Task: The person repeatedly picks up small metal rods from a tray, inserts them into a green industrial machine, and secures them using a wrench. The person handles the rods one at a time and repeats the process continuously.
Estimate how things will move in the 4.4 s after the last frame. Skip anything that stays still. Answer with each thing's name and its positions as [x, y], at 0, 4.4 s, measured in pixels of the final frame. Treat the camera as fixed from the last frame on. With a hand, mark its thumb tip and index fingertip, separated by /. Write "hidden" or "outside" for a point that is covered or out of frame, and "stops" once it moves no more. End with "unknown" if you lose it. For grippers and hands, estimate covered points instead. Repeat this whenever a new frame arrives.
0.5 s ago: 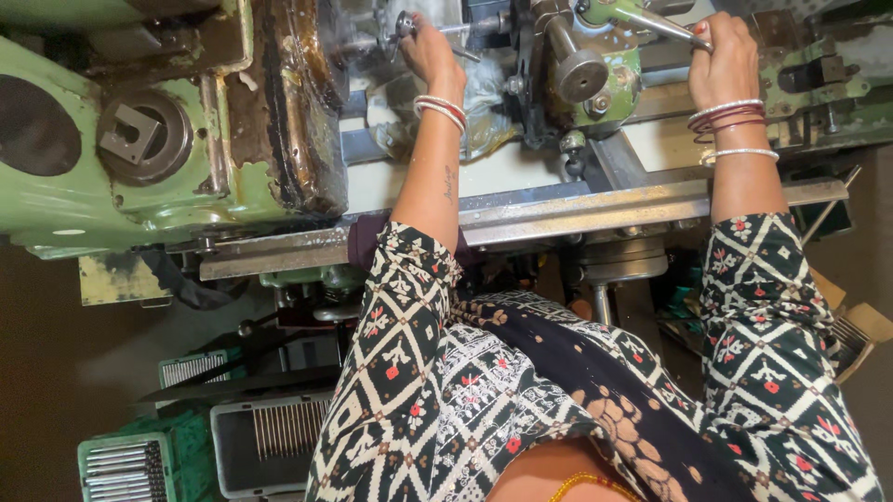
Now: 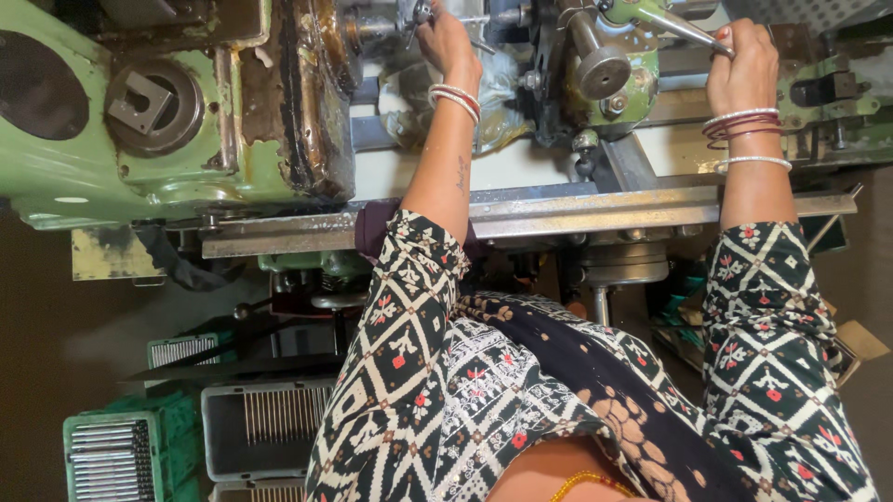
small steel socket wrench: [421, 13] [260, 137]
small metal rod: [472, 20] [295, 120]
left hand: outside/[440, 5] [272, 164]/[259, 157]
right hand: [731, 36]/[725, 40] [654, 259]/[658, 248]

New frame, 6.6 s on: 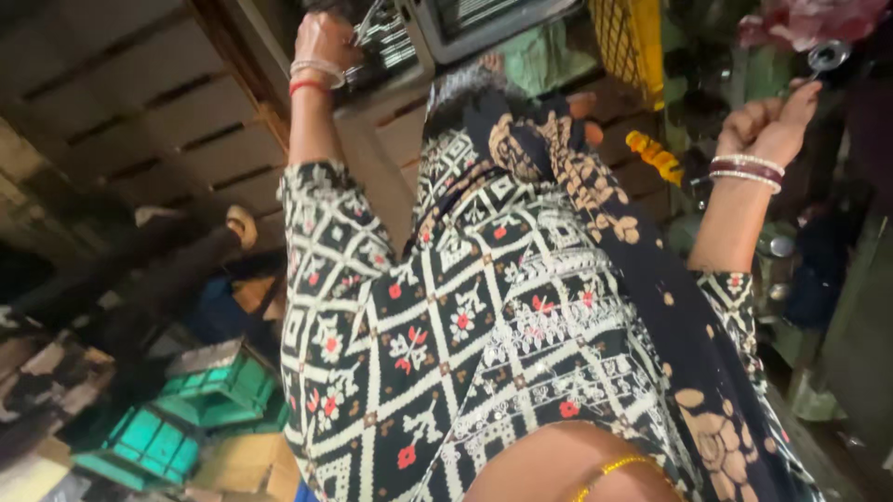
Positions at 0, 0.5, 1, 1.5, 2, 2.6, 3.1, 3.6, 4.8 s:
small steel socket wrench: [366, 25] [500, 11] outside outside [710, 24] outside outside [854, 9] outside
small metal rod: hidden hidden hidden hidden hidden [784, 190] [795, 233] [869, 318] hidden
right hand: [826, 79]/[802, 81] [754, 15]/[742, 50] [787, 1]/[770, 6] outside [716, 75]/[700, 73] [788, 190]/[775, 182] [795, 227]/[781, 217] [876, 323]/[863, 309] outside

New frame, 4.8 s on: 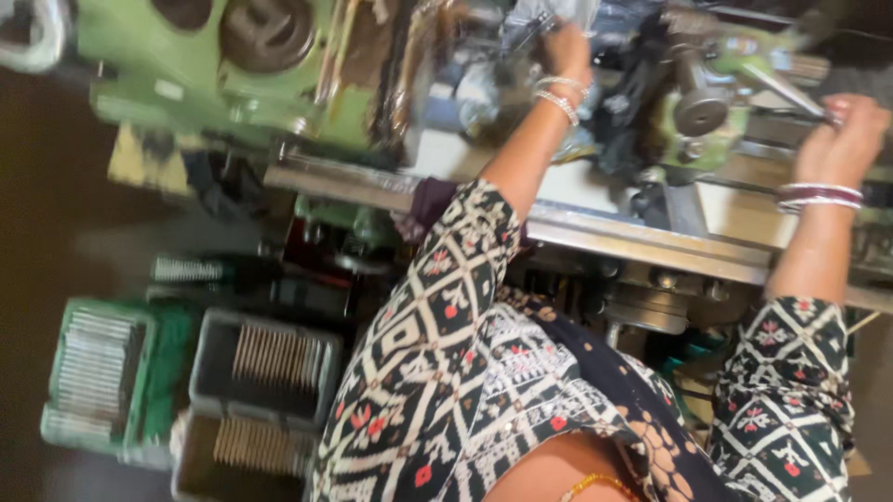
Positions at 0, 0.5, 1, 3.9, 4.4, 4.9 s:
small steel socket wrench: [539, 31] hidden hidden hidden hidden outside
left hand: outside/[550, 14] outside unknown
right hand: [839, 113]/[825, 101] [846, 96]/[828, 105] [830, 113]/[823, 111] [792, 143]/[797, 134] unknown

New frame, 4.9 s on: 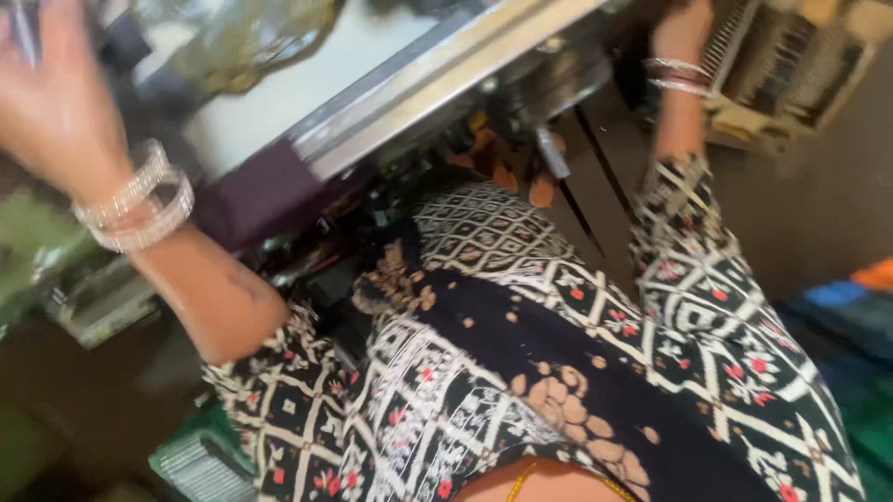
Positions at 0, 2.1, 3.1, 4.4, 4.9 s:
small steel socket wrench: [25, 31] hidden [298, 211] [366, 139] [283, 175]
chrome machine handwheel: hidden hidden [305, 187] [292, 180] [269, 161]
left hand: [64, 33]/[28, 9] [361, 349]/[355, 352] [307, 206]/[291, 191] [373, 116]/[360, 144] [276, 140]/[284, 173]
right hand: [657, 11]/outside [384, 11]/[395, 21] [318, 139]/[329, 151] [378, 89]/[406, 120] [462, 23]/[460, 30]

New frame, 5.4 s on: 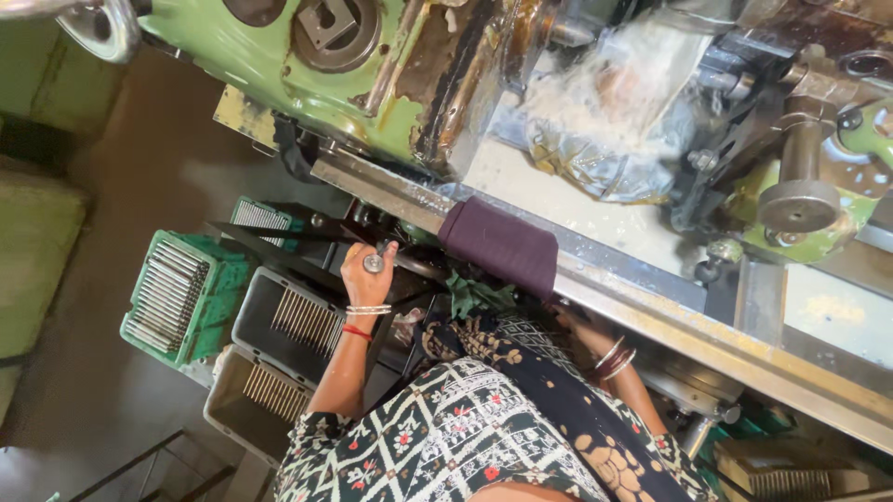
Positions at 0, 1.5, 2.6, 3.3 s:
small steel socket wrench: [374, 261] [617, 49] [582, 48] [587, 55]
left hand: [395, 245]/[376, 261] [625, 21]/[630, 38] [602, 22]/[602, 37] [612, 28]/[609, 39]

